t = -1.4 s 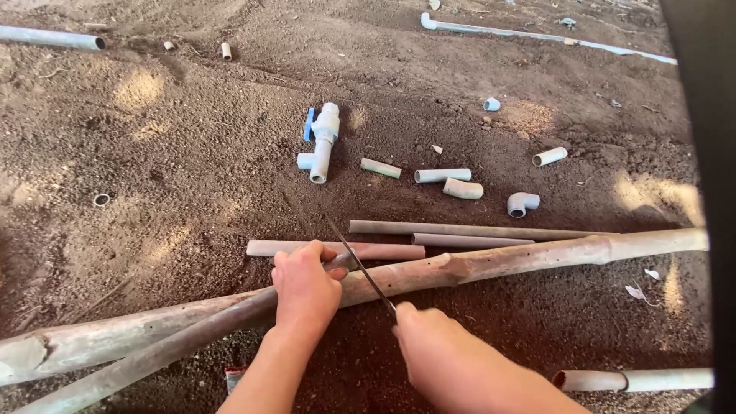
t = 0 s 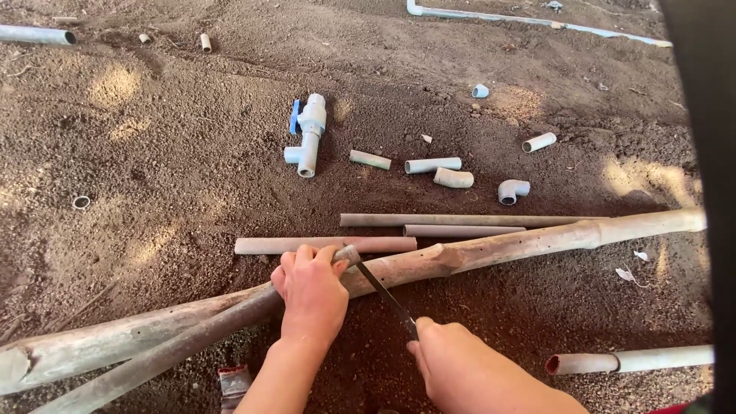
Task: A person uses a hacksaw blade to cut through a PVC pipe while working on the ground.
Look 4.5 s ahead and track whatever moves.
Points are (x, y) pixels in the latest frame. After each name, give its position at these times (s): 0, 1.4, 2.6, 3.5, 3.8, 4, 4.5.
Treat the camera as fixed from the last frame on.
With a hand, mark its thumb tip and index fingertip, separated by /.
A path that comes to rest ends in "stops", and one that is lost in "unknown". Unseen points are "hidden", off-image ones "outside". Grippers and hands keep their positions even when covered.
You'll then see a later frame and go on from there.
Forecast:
dark hacksaw blade: (382, 291) (363, 262) (367, 273) (361, 274) (350, 253) (361, 274) (358, 272)
long dirty grey PVC pipe: (198, 336) (158, 356) (160, 355) (174, 348) (186, 346) (175, 346) (175, 347)
left hand: (339, 263)/(336, 253) (327, 261)/(319, 266) (327, 271)/(322, 256) (330, 272)/(324, 274) (338, 275)/(333, 275) (329, 273)/(327, 275) (330, 275)/(327, 269)
right hand: (413, 347)/(422, 353) (410, 339)/(389, 273) (432, 354)/(399, 291) (415, 341)/(381, 286) (401, 316)/(371, 270) (418, 348)/(383, 291) (416, 341)/(379, 289)

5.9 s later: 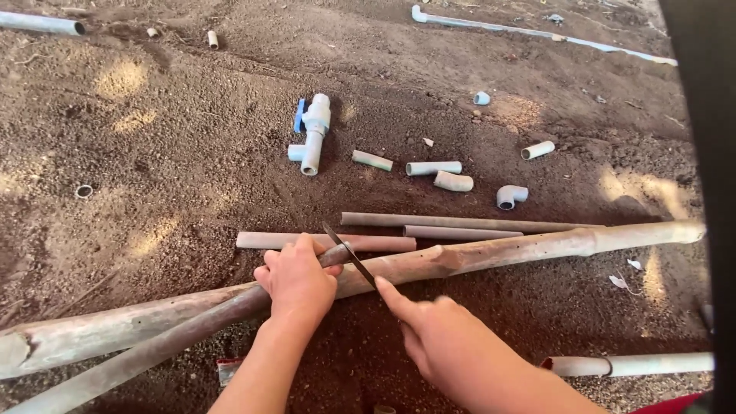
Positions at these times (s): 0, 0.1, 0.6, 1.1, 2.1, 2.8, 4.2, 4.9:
dark hacksaw blade: (361, 267) (349, 249) (352, 250) (352, 251) (354, 261) (356, 261) (351, 251) (361, 268)
long dirty grey PVC pipe: (175, 338) (181, 340) (177, 344) (175, 344) (172, 342) (191, 335) (172, 343) (163, 342)
right hand: (412, 336)/(379, 287) (397, 314)/(370, 270) (399, 314)/(375, 267) (397, 315)/(372, 268) (405, 326)/(377, 275) (407, 327)/(376, 280) (401, 308)/(371, 267) (411, 336)/(378, 287)

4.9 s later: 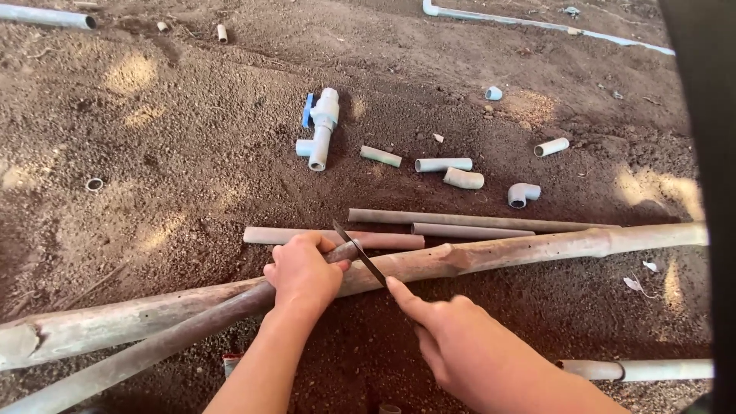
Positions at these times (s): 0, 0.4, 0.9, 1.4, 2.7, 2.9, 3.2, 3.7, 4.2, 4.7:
dark hacksaw blade: (371, 266) (369, 262) (370, 262) (369, 263) (367, 258) (360, 251) (370, 265) (366, 261) (363, 252) (362, 250)
left hand: (344, 265)/(336, 262) (340, 264)/(336, 260) (332, 261)/(331, 258) (334, 260)/(332, 260) (334, 256)/(331, 261) (338, 254)/(333, 262) (333, 251)/(329, 261) (334, 252)/(328, 263) (338, 254)/(335, 264) (345, 266)/(338, 259)
right hand: (420, 334)/(388, 285) (419, 325)/(385, 281) (421, 327)/(385, 280) (422, 324)/(384, 283) (412, 313)/(375, 277) (404, 302)/(371, 261) (420, 328)/(384, 284) (416, 324)/(384, 276) (407, 304)/(376, 269) (409, 305)/(379, 269)

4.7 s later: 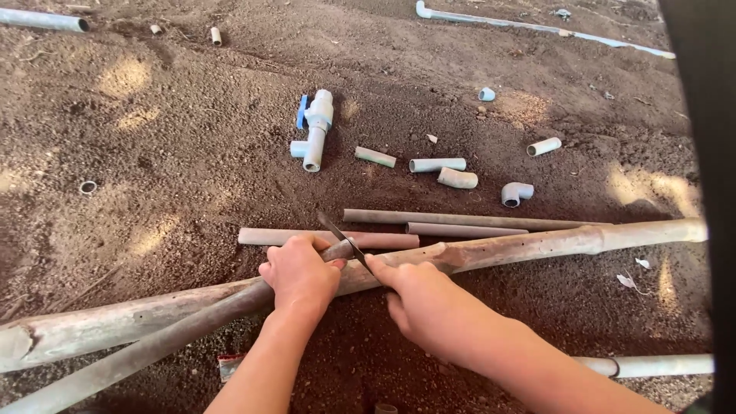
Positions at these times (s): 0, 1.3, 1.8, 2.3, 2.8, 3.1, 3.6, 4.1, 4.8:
dark hacksaw blade: (354, 250) (354, 245) (355, 250) (353, 246) (344, 242) (362, 265) (356, 260) (347, 247) (364, 265)
right hand: (401, 303)/(372, 268) (403, 300)/(374, 261) (405, 302)/(375, 263) (404, 301)/(375, 261) (398, 300)/(367, 261) (417, 325)/(383, 281) (408, 320)/(376, 278) (395, 305)/(368, 266) (412, 328)/(379, 281)

